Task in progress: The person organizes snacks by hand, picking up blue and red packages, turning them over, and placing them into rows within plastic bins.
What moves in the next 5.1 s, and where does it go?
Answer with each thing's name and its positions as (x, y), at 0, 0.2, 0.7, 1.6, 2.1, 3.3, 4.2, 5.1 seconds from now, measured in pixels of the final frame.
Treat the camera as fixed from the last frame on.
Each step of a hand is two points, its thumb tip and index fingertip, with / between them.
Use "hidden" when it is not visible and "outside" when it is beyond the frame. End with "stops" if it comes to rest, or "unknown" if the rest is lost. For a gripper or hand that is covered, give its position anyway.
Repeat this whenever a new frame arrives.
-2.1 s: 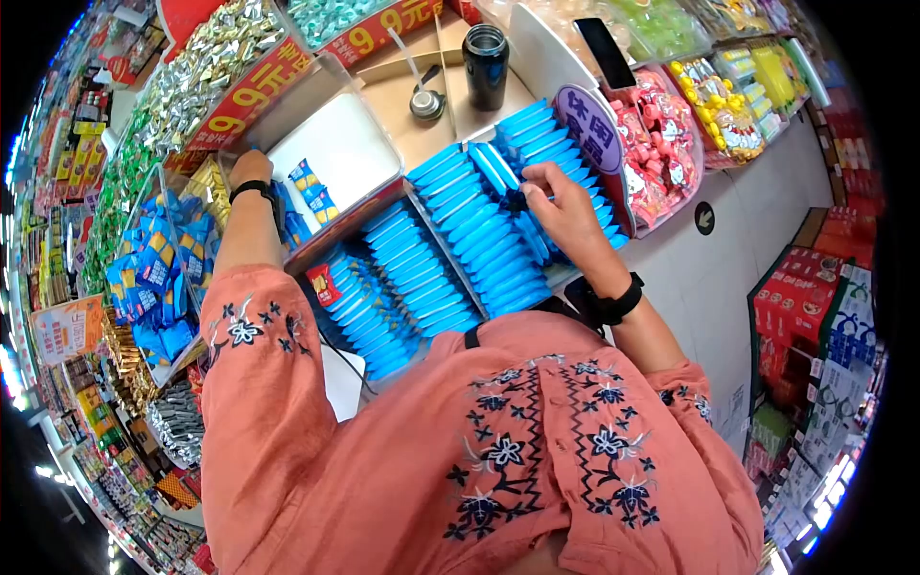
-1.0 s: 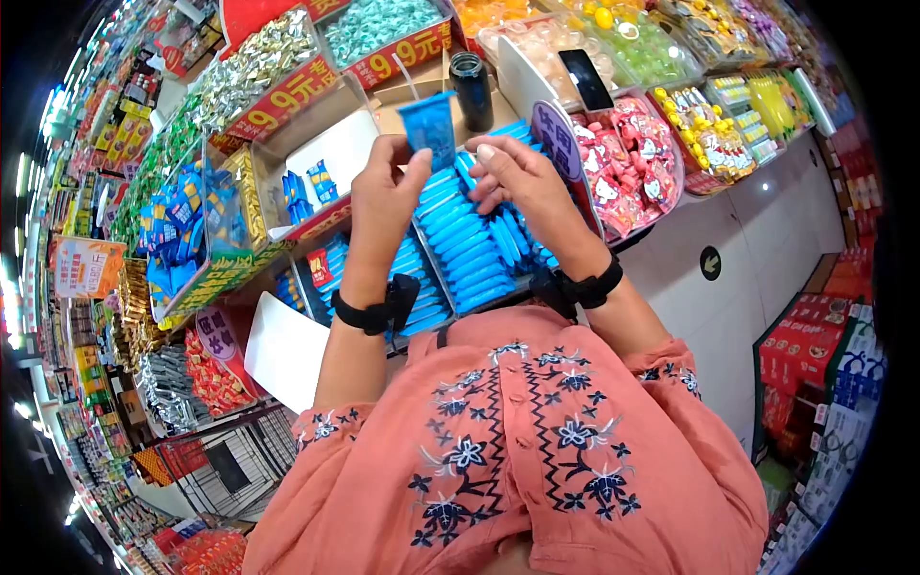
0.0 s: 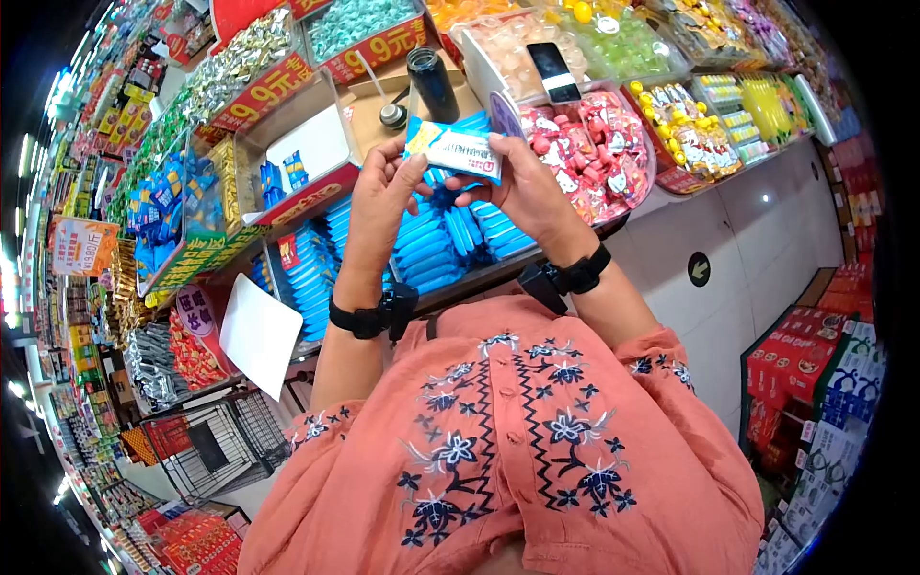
light blue snack packet: (453, 151) (448, 152) (433, 160) (426, 154) (422, 163) stops
left hand: (418, 156)/(416, 144) (439, 151)/(429, 133) (434, 135)/(415, 131) (466, 179)/(444, 155) (465, 168)/(439, 150) (248, 324)/(246, 321) (286, 258)/(285, 251) (291, 257)/(281, 252)
right hand: (497, 135)/(460, 146) (494, 143)/(467, 152) (536, 152)/(514, 159) (528, 161)/(509, 173) (518, 168)/(501, 181) (322, 233)/(326, 242) (310, 267)/(320, 273) (291, 264)/(303, 268)

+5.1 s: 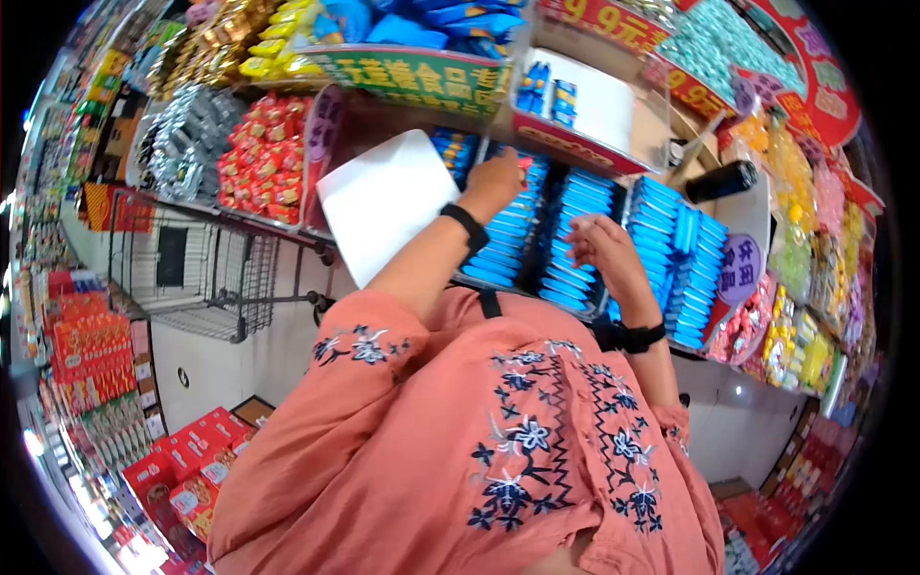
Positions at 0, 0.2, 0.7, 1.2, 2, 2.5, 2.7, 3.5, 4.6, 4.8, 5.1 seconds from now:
small red snack packet: (520, 171) (533, 175) (519, 170) (487, 163) (219, 167) hidden hidden hidden hidden hidden hidden
white square board: (385, 203) (385, 203) (385, 203) (385, 203) (385, 203) (385, 203) (385, 203) (385, 203) (438, 203) (446, 205) (452, 212)
left hand: (517, 177)/(508, 161) (546, 191)/(534, 171) (497, 165)/(491, 153) (449, 164)/(457, 178) (233, 158)/(238, 159) (243, 130)/(241, 125) (249, 130)/(245, 126) (259, 132)/(243, 124) (386, 239)/(381, 243) (395, 236)/(384, 241) (390, 241)/(386, 251)
right hand: (584, 220)/(572, 225) (586, 192)/(577, 190) (541, 162)/(539, 172) (508, 163)/(506, 173) (490, 181)/(484, 188) (494, 182)/(489, 190) (493, 179)/(488, 189) (493, 172)/(486, 182) (517, 209)/(515, 210) (526, 214)/(523, 215) (529, 223)/(524, 224)

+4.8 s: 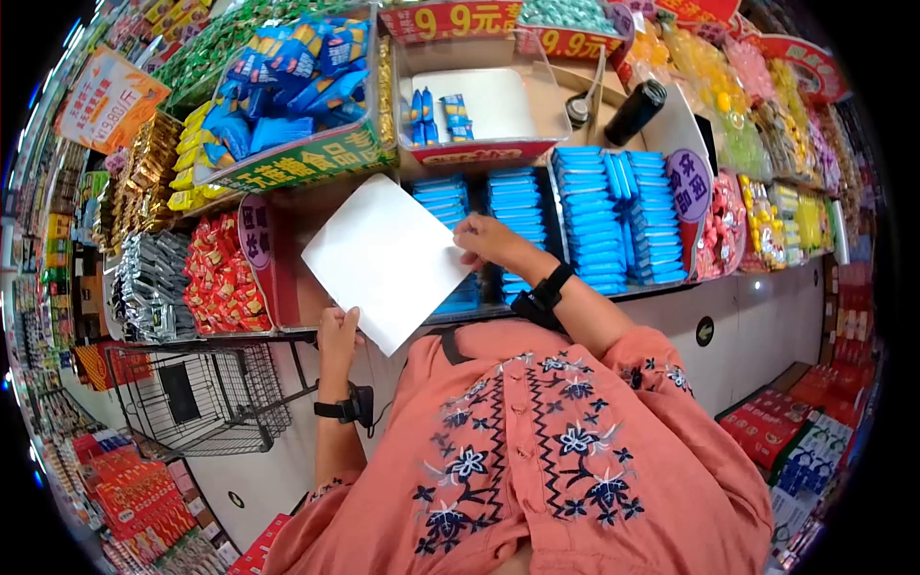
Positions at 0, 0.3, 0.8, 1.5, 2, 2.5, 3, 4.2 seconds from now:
white square board: (385, 262) (391, 267) (380, 283) (511, 253) (598, 228) (624, 232) (637, 227) (637, 208)
left hand: (353, 308)/(348, 315) (350, 314)/(351, 324) (323, 331)/(329, 342) (439, 272)/(434, 289) (473, 259)/(472, 266) (499, 256)/(493, 264) (585, 248)/(572, 252) (190, 186)/(200, 183)
right hand: (455, 239)/(456, 240) (460, 247)/(458, 248) (453, 275)/(449, 274) (585, 259)/(578, 265) (658, 265)/(651, 265) (677, 263)/(669, 263) (679, 254)/(673, 252) (536, 144)/(513, 135)

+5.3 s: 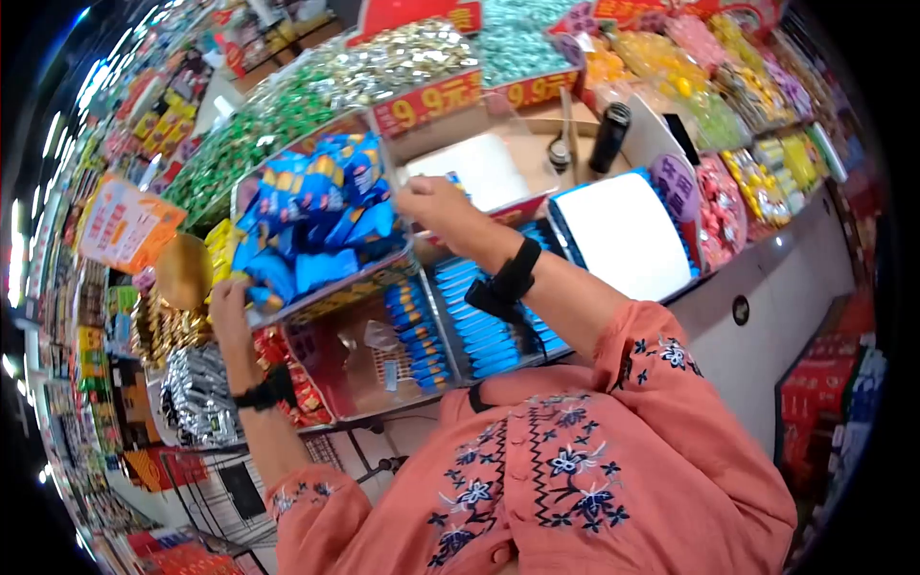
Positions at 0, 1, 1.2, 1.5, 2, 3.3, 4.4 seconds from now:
clear plastic bin of blue snack packets: (316, 223) (636, 226) (655, 231) (664, 225) (659, 226) (641, 223) (641, 223)
left hand: (241, 282)/(244, 284) (548, 169)/(546, 168) (588, 167)/(584, 169) (603, 155)/(597, 157) (606, 152)/(599, 155) (343, 294)/(347, 289) (396, 320)/(391, 315)
right hand: (391, 202)/(399, 213) (704, 310)/(694, 327) (707, 313)/(696, 325) (701, 306)/(689, 314) (685, 303)/(673, 320) (495, 279)/(493, 283) (502, 273)/(498, 281)

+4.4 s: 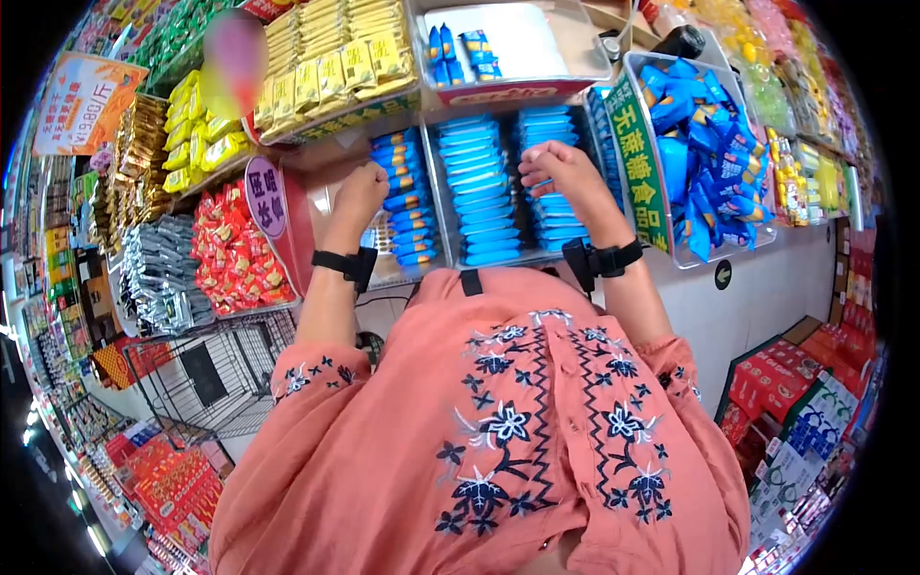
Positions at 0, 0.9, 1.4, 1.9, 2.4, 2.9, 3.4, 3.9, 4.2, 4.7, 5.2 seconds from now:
blue packet with cracker picture: hidden (441, 151) (493, 143) (498, 138) (497, 138) (499, 141) (499, 143) (500, 144) (507, 150) (564, 147) (586, 156)
left hand: (384, 184)/(379, 178) (411, 151)/(419, 148) (458, 138)/(463, 130) (461, 127)/(464, 119) (458, 126)/(462, 119) (465, 130)/(467, 124) (463, 131)/(468, 127) (460, 130)/(468, 128) (467, 137)/(475, 135) (525, 134)/(522, 133) (764, 139)/(752, 120)
right hand: (534, 151)/(524, 160) (495, 129)/(481, 130) (534, 132)/(517, 130) (544, 132)/(535, 133) (543, 134)/(531, 134) (544, 137)/(534, 138) (544, 139)/(531, 138) (544, 141)/(534, 142) (552, 148)/(542, 148) (587, 150)/(570, 136) (589, 162)/(576, 139)

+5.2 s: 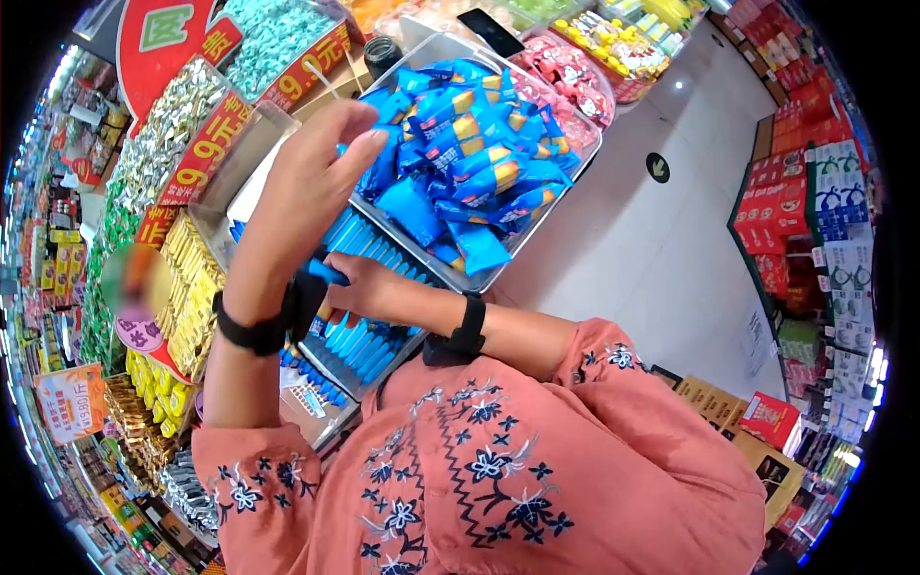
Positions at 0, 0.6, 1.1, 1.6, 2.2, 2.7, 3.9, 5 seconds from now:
blue packet with cracker picture: (325, 285) (335, 285) (302, 299) (215, 365) (180, 342) (181, 276) (249, 139) (246, 142)
left hand: (380, 135)/(373, 122) (439, 117)/(430, 108) (335, 168)/(328, 149) (255, 332)/(260, 321) (220, 316)/(227, 300) (219, 258)/(228, 254) (264, 150)/(259, 146) (264, 194)/(251, 200)
right hand: (321, 294)/(316, 274) (319, 304)/(324, 308) (318, 291)/(317, 281) (258, 317)/(261, 307) (227, 293)/(235, 286) (232, 236)/(232, 236) (271, 187)/(270, 177) (273, 183)/(269, 178)

